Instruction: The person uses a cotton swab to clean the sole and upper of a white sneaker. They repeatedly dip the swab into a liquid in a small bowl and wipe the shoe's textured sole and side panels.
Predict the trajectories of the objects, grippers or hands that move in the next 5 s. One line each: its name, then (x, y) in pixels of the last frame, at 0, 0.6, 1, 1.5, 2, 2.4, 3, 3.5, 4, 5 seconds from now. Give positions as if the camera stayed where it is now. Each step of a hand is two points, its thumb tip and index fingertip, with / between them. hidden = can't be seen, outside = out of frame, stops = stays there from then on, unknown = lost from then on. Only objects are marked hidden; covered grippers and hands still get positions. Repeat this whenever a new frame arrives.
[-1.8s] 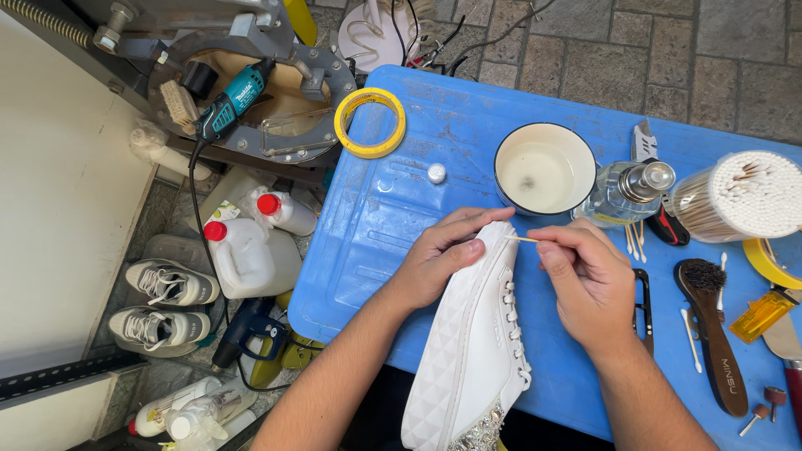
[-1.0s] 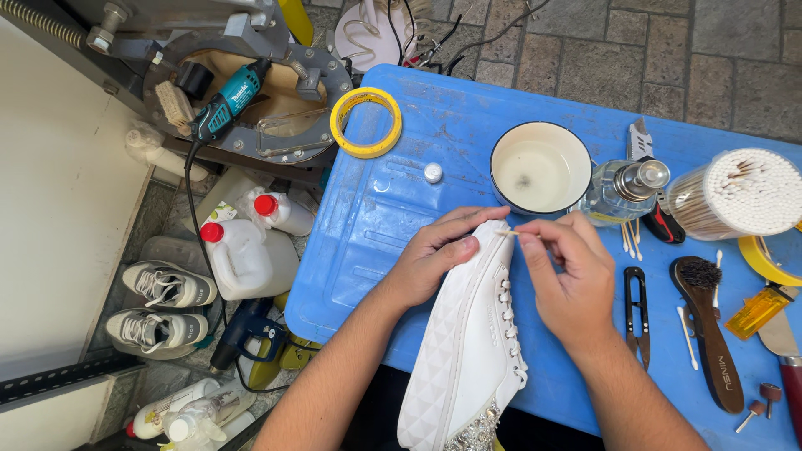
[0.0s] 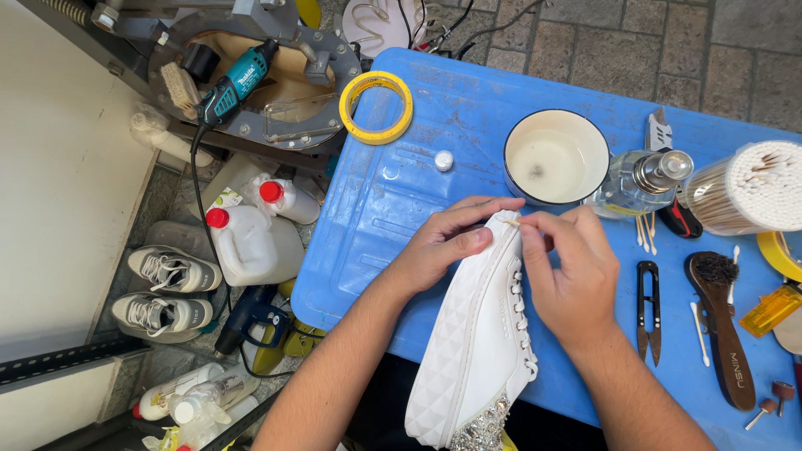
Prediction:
white sneaker with jeweled heel: (476, 336) (469, 337) (470, 341) (464, 341) (460, 339) (418, 320) (420, 306) (410, 309) (404, 313) (420, 299)
wooden cotton swab: (518, 224) (489, 257) (482, 271) (469, 296) (458, 322) (552, 264) (594, 270) (588, 286) (456, 446) outside
left hand: (487, 237)/(515, 206) (485, 232)/(517, 211) (486, 237)/(515, 217) (485, 235)/(513, 214) (481, 233)/(511, 212) (391, 188)/(432, 163) (404, 359)/(381, 344) (451, 400)/(416, 313) (351, 299)/(364, 230) (367, 285)/(386, 226)
right hand: (524, 232)/(528, 221) (496, 274)/(500, 261) (492, 280)/(494, 263) (477, 309)/(475, 294) (478, 328)/(475, 312) (557, 266)/(549, 261) (585, 267)/(592, 266) (589, 293)/(604, 280) (456, 444)/(471, 446) outside

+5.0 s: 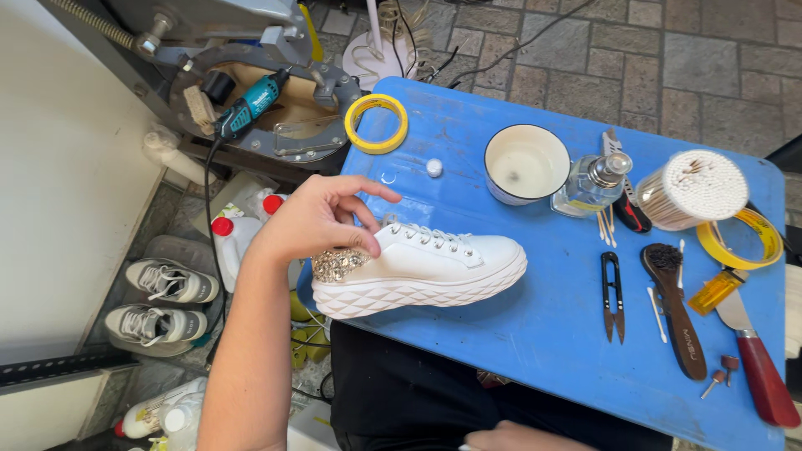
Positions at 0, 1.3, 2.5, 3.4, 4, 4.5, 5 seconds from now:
white sneaker with jeweled heel: (420, 268) (418, 261) (409, 276) (415, 244) (415, 248) (418, 253) (422, 258)
wooden cotton swab: (466, 447) (610, 254) (659, 190) (540, 266) (533, 293) (520, 287) (522, 276)
left hand: (374, 254)/(392, 205) (395, 221)/(391, 208) (371, 240)/(374, 235) (317, 211)/(327, 211) (319, 213)/(329, 218) (344, 241)/(348, 241) (368, 240)/(371, 249)
right hand: (480, 448)/outside (608, 256)/(617, 247) (648, 198)/(649, 195) (539, 272)/(540, 261) (529, 292)/(534, 284) (530, 286)/(530, 281) (521, 281)/(521, 274)

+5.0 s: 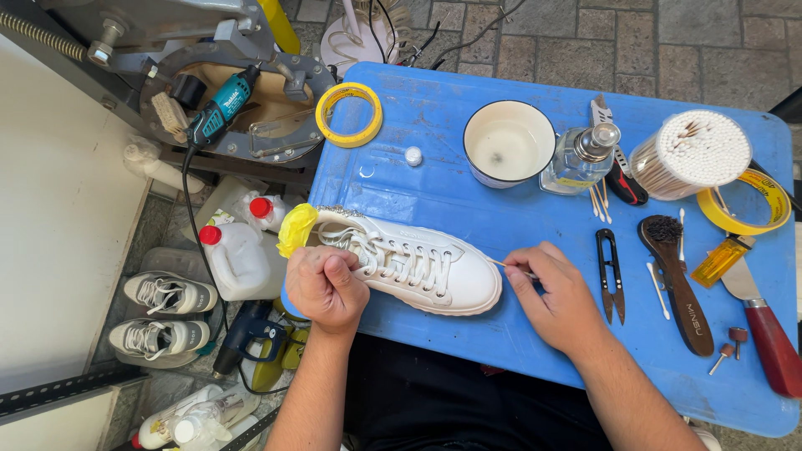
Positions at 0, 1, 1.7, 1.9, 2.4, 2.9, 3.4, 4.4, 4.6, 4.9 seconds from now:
white sneaker with jeweled heel: (399, 262) (395, 263) (382, 241) (371, 240) (368, 236) (369, 236) (370, 235) (347, 208) (343, 136) (367, 74)
wooden cotton swab: (511, 267) (503, 302) (435, 257) (430, 240) (387, 270) (382, 285) (398, 267) (479, 268) (492, 271) (495, 272)
left hand: (338, 250)/(344, 257) (378, 275)/(346, 254) (321, 207)/(304, 231) (306, 218)/(301, 229) (277, 215)/(296, 223) (278, 215)/(297, 224) (280, 217)/(298, 225) (256, 208)/(277, 217) (280, 148)/(290, 158) (345, 69)/(332, 88)
right hand: (510, 272)/(509, 265) (507, 310)/(508, 302) (442, 268)/(443, 256) (433, 250)/(438, 240) (391, 281)/(393, 273) (393, 292)/(396, 287) (398, 284)/(400, 279) (483, 278)/(486, 269) (493, 280)/(495, 268) (492, 281)/(492, 267)

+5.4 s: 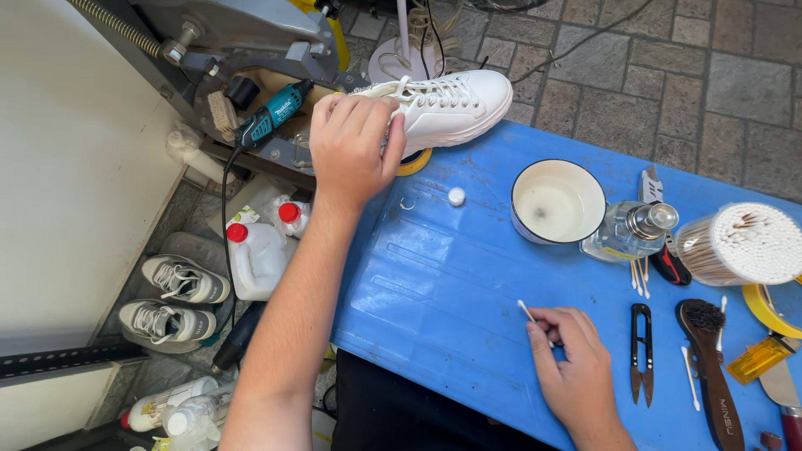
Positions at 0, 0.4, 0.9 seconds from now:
white sneaker with jeweled heel: (426, 113) (414, 124) (414, 124)
wooden cotton swab: (533, 319) (548, 327) (425, 243)
left hand: (400, 119)/(392, 114) (410, 215)/(403, 200) (366, 223)/(364, 216)
right hand: (530, 328)/(534, 314) (542, 332)/(546, 317) (431, 253)/(437, 249)

